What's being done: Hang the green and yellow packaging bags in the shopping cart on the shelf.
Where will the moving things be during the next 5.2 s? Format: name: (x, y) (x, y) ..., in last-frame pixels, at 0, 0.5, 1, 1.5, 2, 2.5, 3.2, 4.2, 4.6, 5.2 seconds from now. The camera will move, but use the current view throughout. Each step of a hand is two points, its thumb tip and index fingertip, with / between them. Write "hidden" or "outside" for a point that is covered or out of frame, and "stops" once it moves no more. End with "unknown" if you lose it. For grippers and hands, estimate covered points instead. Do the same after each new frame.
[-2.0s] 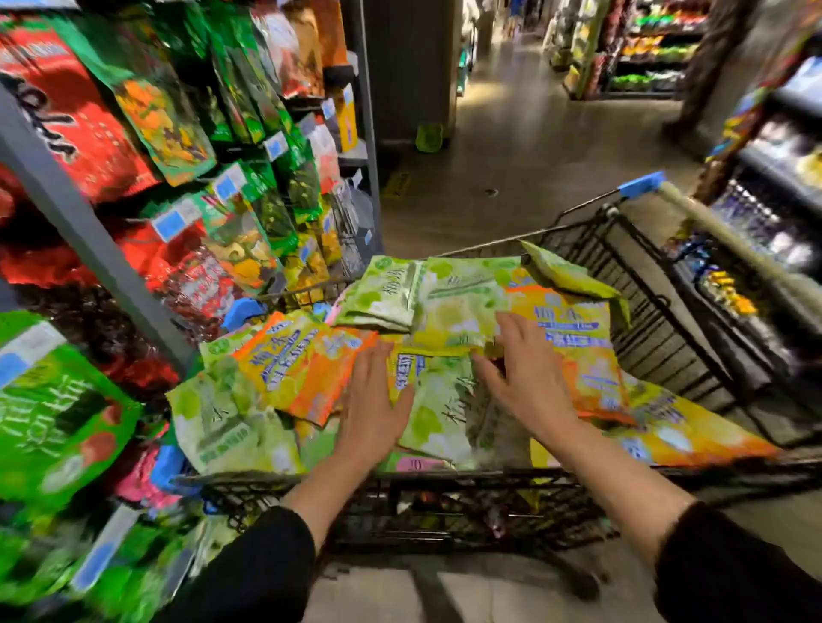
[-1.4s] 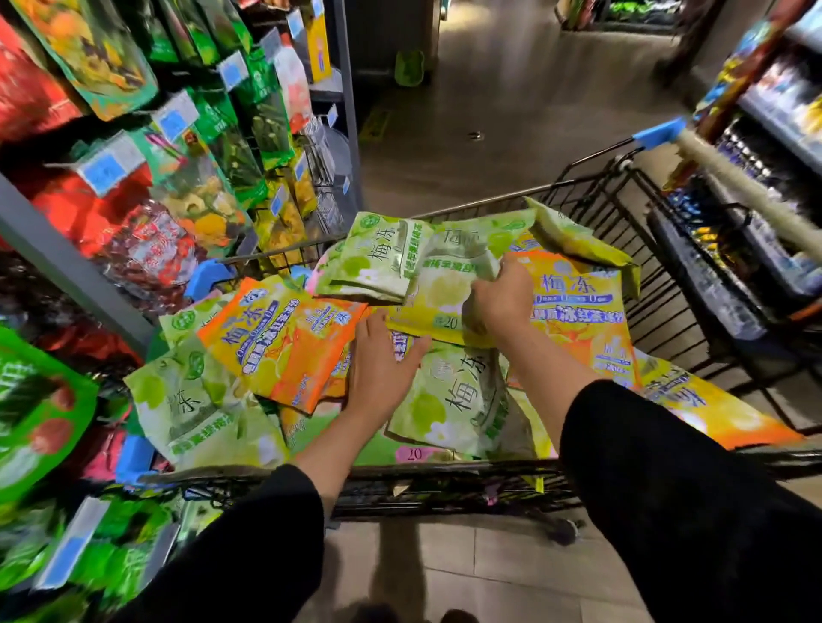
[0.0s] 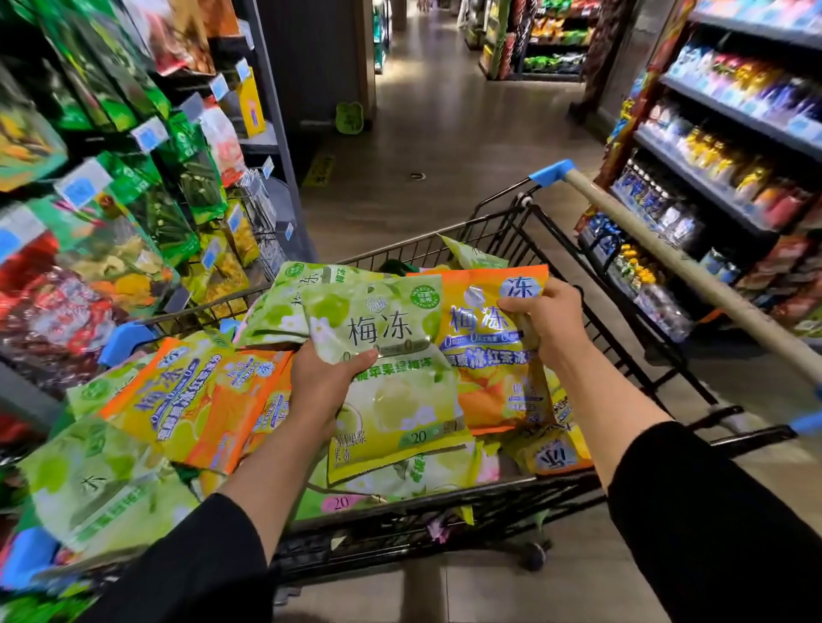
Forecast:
green plum jelly bag: (388, 375) (320, 357) outside hidden hidden hidden hidden hidden hidden hidden
yellow-orange jelly bag: (491, 347) (445, 298) (8, 384) hidden hidden hidden hidden hidden hidden hidden
left hand: (374, 352)/(346, 336) (306, 340)/(274, 335) outside unknown
right hand: (497, 308)/(511, 297) (448, 245)/(465, 239) outside unknown

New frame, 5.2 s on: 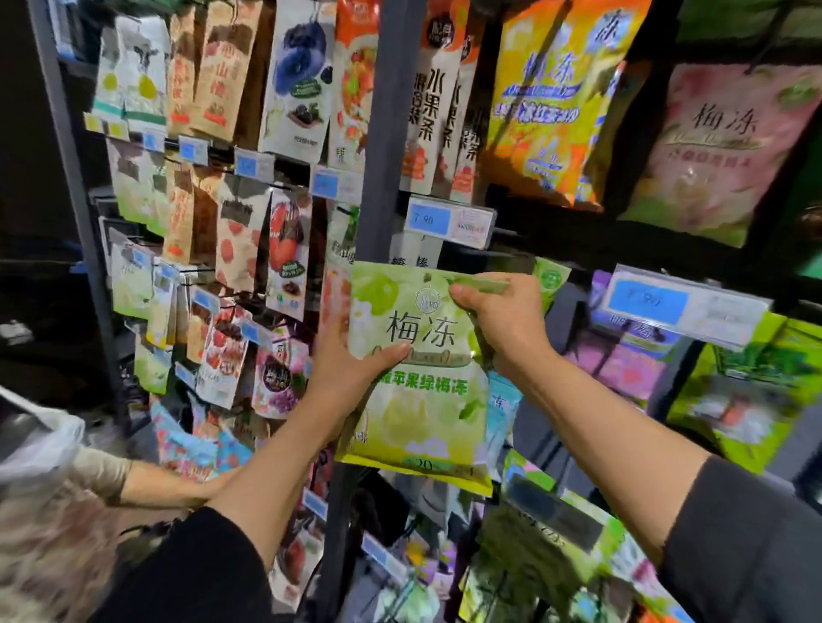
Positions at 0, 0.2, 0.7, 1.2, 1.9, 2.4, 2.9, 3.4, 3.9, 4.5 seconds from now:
green plum jelly bag: (419, 375) (448, 351) (443, 336) (466, 325) (484, 321) stops
left hand: (419, 344)/(366, 300) (417, 298)/(371, 241) (417, 274)/(435, 214) (422, 284)/(434, 216) (581, 465)/(575, 399) unknown
right hand: (445, 294)/(452, 300) (464, 276)/(478, 291) (471, 262)/(479, 264) (494, 269)/(497, 272) (624, 438)/(643, 431) unknown

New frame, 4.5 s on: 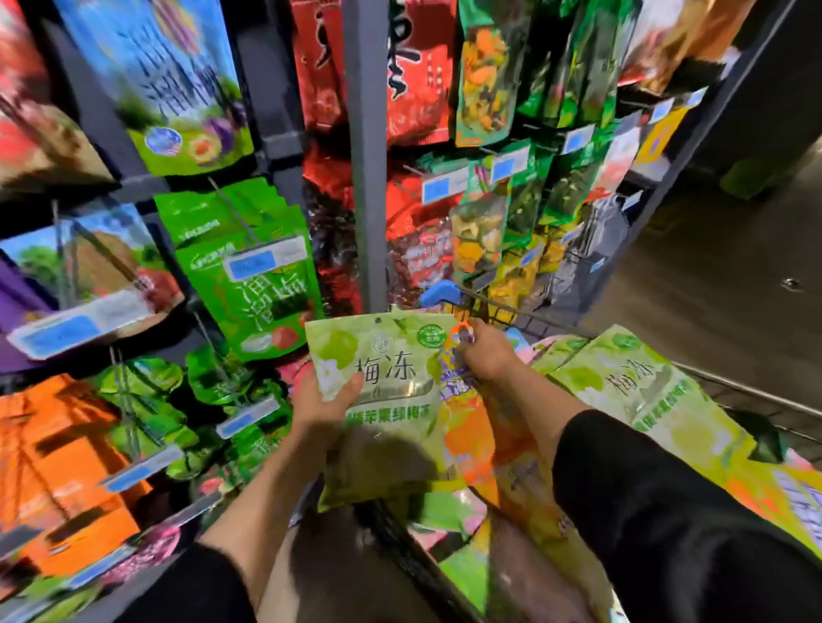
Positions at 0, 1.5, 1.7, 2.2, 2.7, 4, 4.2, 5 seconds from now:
green plum jelly bag: (385, 405) outside hidden hidden hidden hidden hidden hidden
yellow-orange jelly bag: (473, 411) outside hidden hidden hidden hidden hidden hidden
left hand: (358, 378)/(354, 369) outside unknown

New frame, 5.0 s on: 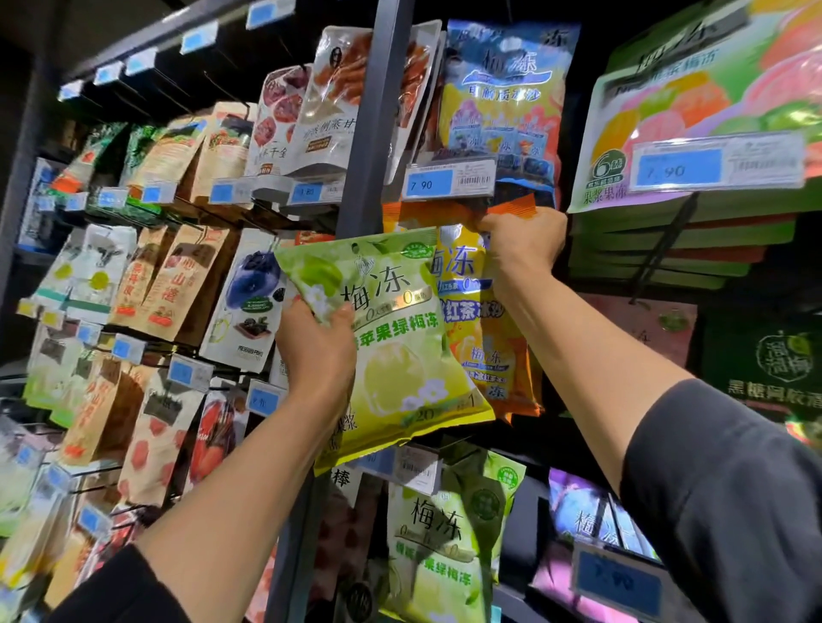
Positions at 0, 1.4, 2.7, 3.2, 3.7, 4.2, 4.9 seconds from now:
green plum jelly bag: (388, 342) (381, 340) (358, 542) (380, 610) (401, 571) (416, 557) (451, 539)
yellow-orange jelly bag: (482, 306) (476, 302) (467, 341) stops
left hand: (342, 299)/(335, 300) (341, 294)/(338, 302) (305, 525)/(295, 528) (321, 518)/(333, 469) (332, 506)/(379, 440) (334, 506)/(377, 440) outside/(406, 542)
right hand: (477, 222)/(492, 223) (487, 222)/(490, 228) (361, 439)/(363, 443) (392, 524)/(403, 542) (424, 497)/(427, 496) (436, 485)/(438, 483) (477, 558)/(502, 557)

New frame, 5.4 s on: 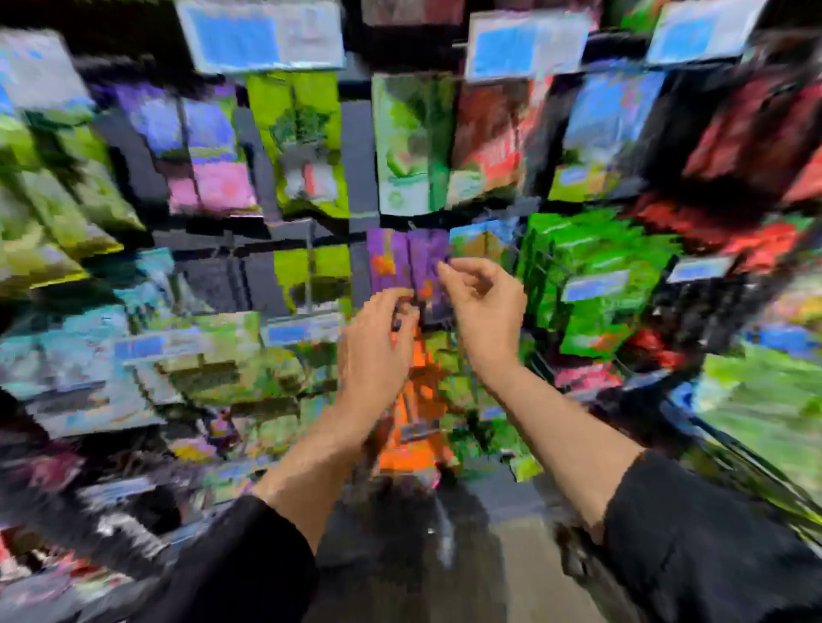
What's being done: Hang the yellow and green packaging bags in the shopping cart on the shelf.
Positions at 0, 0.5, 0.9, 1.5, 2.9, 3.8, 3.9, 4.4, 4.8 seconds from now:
yellow-orange jelly bag: hidden outside outside outside outside outside outside (329, 547) outside
green plum jelly bag: hidden outside outside outside outside outside outside (506, 342) outside
left hand: (416, 309)/(412, 300) outside outside outside outside outside outside (241, 385)/(230, 411) outside
right hand: (439, 272)/(445, 272) outside outside outside outside outside outside (514, 261)/(516, 258) outside

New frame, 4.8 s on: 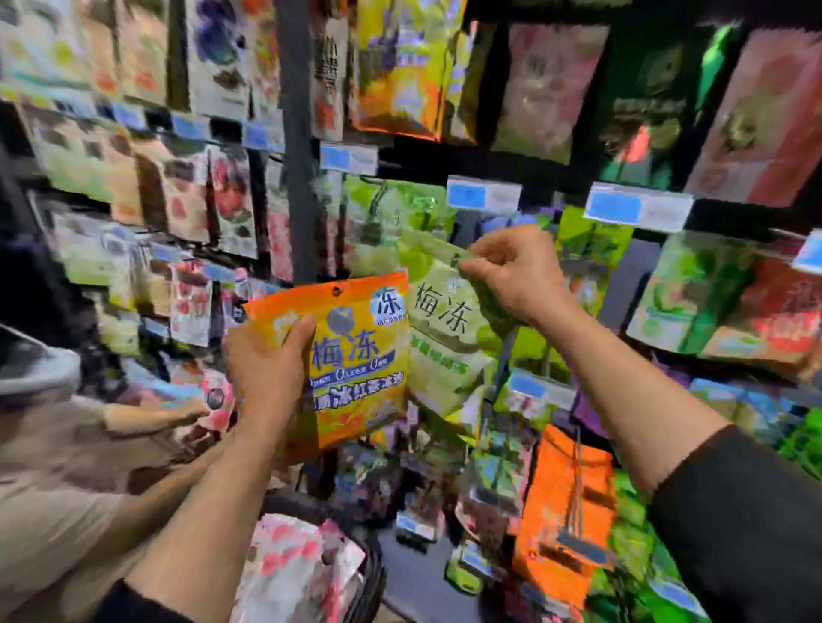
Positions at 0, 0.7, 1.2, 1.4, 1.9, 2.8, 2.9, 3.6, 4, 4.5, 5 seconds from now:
yellow-orange jelly bag: (340, 364) (330, 303) (333, 286) (335, 287) (338, 283) (333, 279) (333, 278) (328, 280) (320, 273) (350, 208) (373, 63)
green plum jelly bag: (447, 328) (373, 242) (372, 224) (369, 225) (362, 217) (351, 214) (349, 215) (372, 219) (359, 198) stops
left hand: (312, 307)/(295, 321) (301, 263)/(291, 278) (307, 255)/(299, 269) (314, 256)/(309, 270) (317, 252)/(312, 259) (311, 246)/(304, 258) (312, 247)/(306, 258) (310, 250)/(304, 258) (307, 240)/(302, 245) (320, 150)/(317, 147) outside
right hand: (458, 262)/(462, 261) (380, 194)/(381, 203) (383, 187)/(385, 196) (384, 193)/(385, 202) (375, 185)/(369, 183) (369, 179)/(363, 165) (368, 186)/(362, 169) (387, 185)/(388, 190) (352, 213)/(363, 223) (358, 142)/(353, 142) outside

